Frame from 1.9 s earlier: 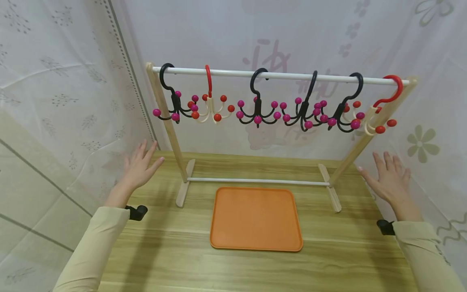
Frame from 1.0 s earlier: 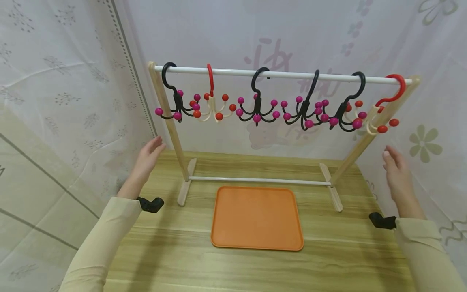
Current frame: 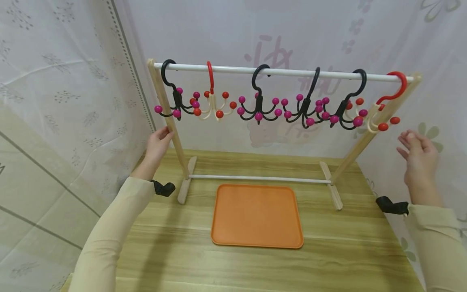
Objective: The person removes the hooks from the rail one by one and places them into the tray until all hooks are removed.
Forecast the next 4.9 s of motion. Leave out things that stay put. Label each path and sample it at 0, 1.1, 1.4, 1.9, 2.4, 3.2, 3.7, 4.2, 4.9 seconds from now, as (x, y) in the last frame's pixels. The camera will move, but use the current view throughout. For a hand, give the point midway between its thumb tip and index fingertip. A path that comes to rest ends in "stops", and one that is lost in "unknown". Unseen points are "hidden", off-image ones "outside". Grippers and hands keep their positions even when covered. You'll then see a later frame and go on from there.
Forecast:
red and cream multi-prong hook: (379, 107) (379, 107) (379, 107) (379, 107) (379, 107) (389, 102) (391, 106) (393, 110) (383, 124)
right hand: (405, 132) (405, 94) (403, 90) (397, 88) (395, 87) (409, 78) unknown

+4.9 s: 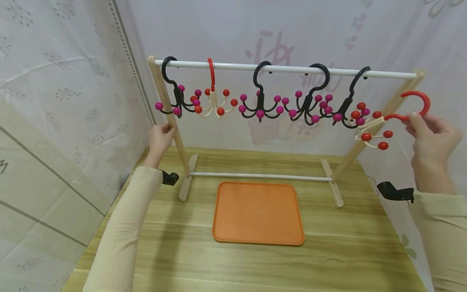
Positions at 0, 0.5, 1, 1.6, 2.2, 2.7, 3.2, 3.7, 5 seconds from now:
red and cream multi-prong hook: (384, 121) (416, 107) (408, 118) (344, 150) (296, 172) (278, 187) (260, 191) (244, 190) (233, 196)
right hand: (415, 111) (464, 92) (445, 102) (367, 135) (307, 160) (287, 176) (263, 180) (246, 179) (233, 185)

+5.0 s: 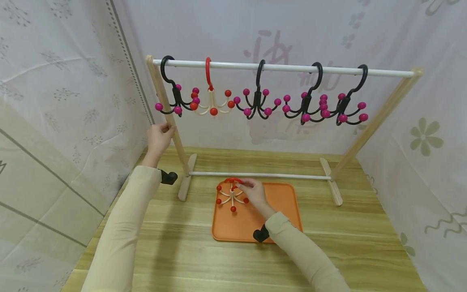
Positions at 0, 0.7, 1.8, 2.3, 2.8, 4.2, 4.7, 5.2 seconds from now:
black hook with magenta balls: (345, 101) (345, 101) (345, 101) (346, 100) (346, 100) (358, 93) (361, 101) (359, 125)
right hand: (232, 184) (261, 166) (361, 99) (359, 78) (352, 75) (372, 67) (382, 76) (378, 104)

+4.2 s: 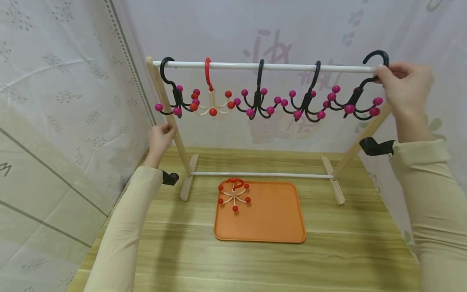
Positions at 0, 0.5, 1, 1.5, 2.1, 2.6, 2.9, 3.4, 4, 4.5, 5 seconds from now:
black hook with magenta balls: (358, 92) (362, 99) (359, 123) (334, 153) (303, 180) (281, 189) (272, 191) (260, 189) (255, 191) stops
right hand: (372, 65) (382, 74) (379, 102) (346, 140) (310, 168) (286, 178) (274, 180) (258, 178) (256, 181) (258, 185) (263, 178)

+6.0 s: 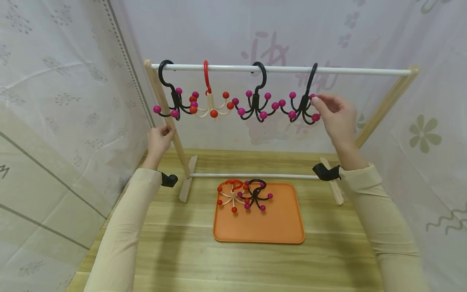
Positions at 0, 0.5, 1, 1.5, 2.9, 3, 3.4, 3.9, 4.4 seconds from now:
black hook with magenta balls: (305, 99) (304, 99) (306, 100) (308, 99) (306, 143) (303, 152) (294, 175) (290, 190) (286, 193)
right hand: (309, 97) (306, 76) (304, 79) (316, 77) (313, 128) (309, 136) (298, 162) (295, 180) (290, 186)

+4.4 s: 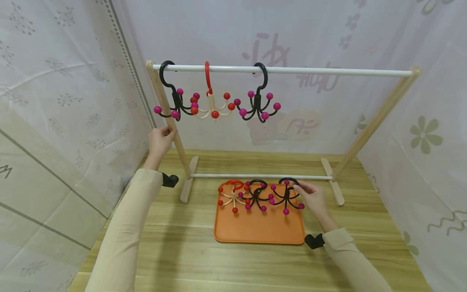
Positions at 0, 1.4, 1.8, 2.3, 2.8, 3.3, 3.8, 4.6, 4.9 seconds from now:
black hook with magenta balls: (258, 98) (258, 98) (258, 98) (258, 98) (258, 98) (258, 98) (258, 97) (262, 94) (268, 88)
right hand: (291, 187) (288, 187) (292, 180) (292, 141) (279, 99) (264, 81) (256, 77) (264, 70) (271, 65)

